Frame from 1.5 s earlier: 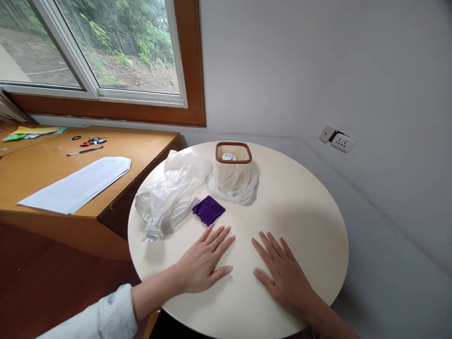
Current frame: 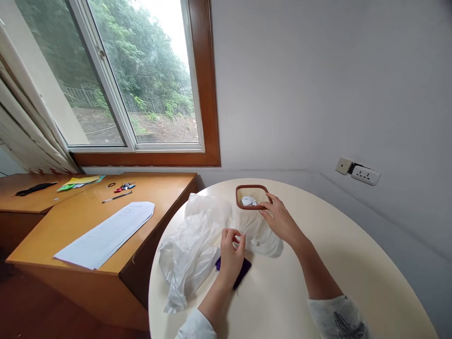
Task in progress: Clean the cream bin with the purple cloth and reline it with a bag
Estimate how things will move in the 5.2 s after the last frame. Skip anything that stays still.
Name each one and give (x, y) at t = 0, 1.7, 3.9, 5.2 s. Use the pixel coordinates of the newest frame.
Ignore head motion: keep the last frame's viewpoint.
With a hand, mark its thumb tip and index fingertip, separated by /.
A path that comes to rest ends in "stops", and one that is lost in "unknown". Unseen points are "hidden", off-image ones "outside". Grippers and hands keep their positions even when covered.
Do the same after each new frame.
cream plastic bin: (252, 215) (259, 244) (273, 251) (276, 254)
brown bin rim ring: (253, 197) (256, 220) (296, 225) (318, 238)
white bin bag with paper scraps: (256, 231) (268, 261) (276, 265) (279, 269)
left hand: (243, 235)/(242, 239) (264, 260)/(233, 219) (270, 271)/(241, 223) (273, 275)/(242, 224)
right hand: (262, 209)/(257, 206) (276, 233)/(279, 238) (302, 240)/(298, 235) (313, 248)/(318, 254)

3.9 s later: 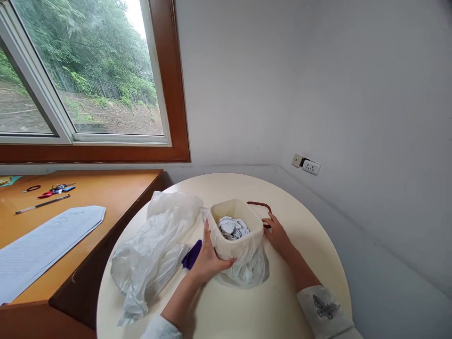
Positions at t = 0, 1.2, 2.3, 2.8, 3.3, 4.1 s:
brown bin rim ring: (259, 214) (276, 222) (303, 249) stops
white bin bag with paper scraps: (242, 252) (243, 256) (242, 255) (244, 245) (244, 230) (243, 229)
left hand: (235, 258)/(208, 217) (237, 261)/(209, 218) (213, 235)/(207, 226) (214, 217)/(214, 217) (200, 209)/(196, 208) (168, 226)/(160, 224)
right hand: (264, 226)/(261, 222) (273, 231)/(276, 235) (267, 255)/(267, 255) (280, 229)/(274, 228) (293, 213)/(281, 208) (312, 230)/(295, 203)

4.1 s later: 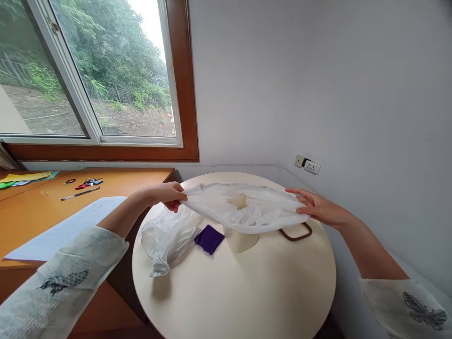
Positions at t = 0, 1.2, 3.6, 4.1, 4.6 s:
white bin bag with paper scraps: (244, 208) (246, 209) (249, 214) (238, 243) (233, 262)
left hand: (188, 204)/(182, 202) (183, 187)/(174, 193) (263, 208)/(259, 202) (251, 211)/(242, 221) unknown
right hand: (297, 210)/(287, 191) (309, 200)/(304, 199) unknown

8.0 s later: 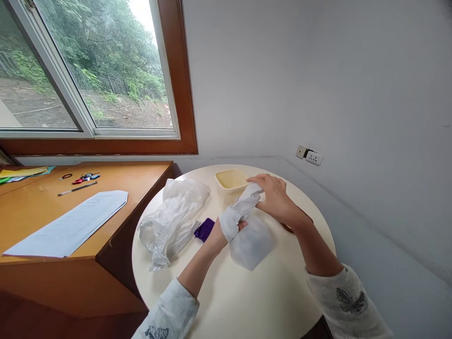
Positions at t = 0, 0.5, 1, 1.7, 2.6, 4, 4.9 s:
white bin bag with paper scraps: (248, 231) (242, 214) (237, 211) (236, 214) (243, 235) (251, 221) (275, 162)
right hand: (257, 198)/(248, 183) (230, 228)/(233, 217) (242, 221)/(236, 222) (235, 223)/(235, 219) (251, 217)/(250, 220) (250, 210)/(248, 210) (280, 148)/(284, 148)

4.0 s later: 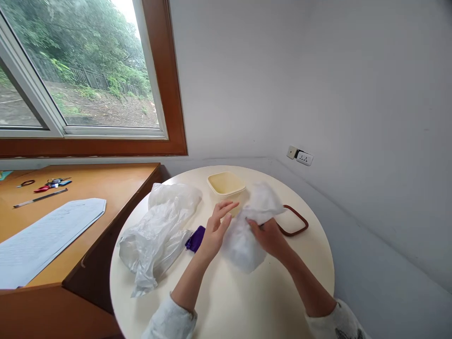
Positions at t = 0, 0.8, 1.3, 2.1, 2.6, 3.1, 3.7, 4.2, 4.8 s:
white bin bag with paper scraps: (249, 231) (271, 165) (265, 160) (262, 178) (266, 188) stops
purple cloth: (196, 239) (196, 239) (196, 239) (196, 239) (196, 239) (204, 243) (227, 236) (236, 221) (204, 198)
left hand: (231, 213)/(240, 204) (237, 230)/(238, 223) (235, 236)/(235, 234) (233, 241)/(233, 241) (234, 232)/(233, 239) (199, 217)/(191, 231) (195, 218)/(190, 232) (193, 217)/(193, 231) (192, 216)/(195, 230)
right hand: (248, 219)/(246, 218) (275, 150)/(278, 149) (267, 150)/(268, 148) (268, 165)/(280, 160) (259, 205)/(262, 196) (206, 262)/(202, 245) (230, 228)/(226, 231) (243, 216)/(241, 209) (227, 188)/(221, 183)

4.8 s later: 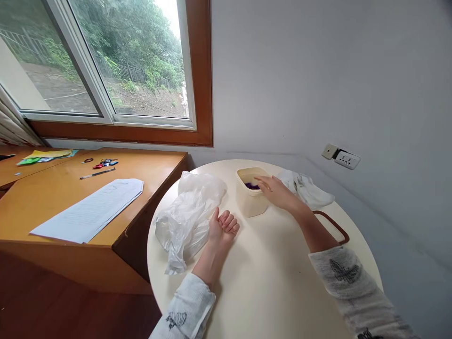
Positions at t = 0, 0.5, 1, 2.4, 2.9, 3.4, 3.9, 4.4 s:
cream plastic bin: (252, 191) (260, 192) (262, 212) (275, 229) (277, 232) (274, 230) (274, 227) (270, 223)
purple cloth: (252, 186) (252, 186) (252, 186) (252, 186) (252, 186) (265, 214) (269, 215) (271, 238)
left hand: (220, 206)/(223, 221) (225, 203)/(225, 201) (262, 241)/(239, 197) (266, 249)/(253, 205) (269, 252)/(255, 206) (272, 255)/(256, 206) (270, 255)/(254, 204) (269, 251)/(251, 203)
right hand: (260, 182)/(253, 177) (256, 206)/(259, 208) (269, 236)/(265, 244) (287, 260)/(260, 252) (280, 266)/(262, 250) (254, 233)/(248, 223) (261, 241)/(257, 233) (265, 241)/(257, 242)

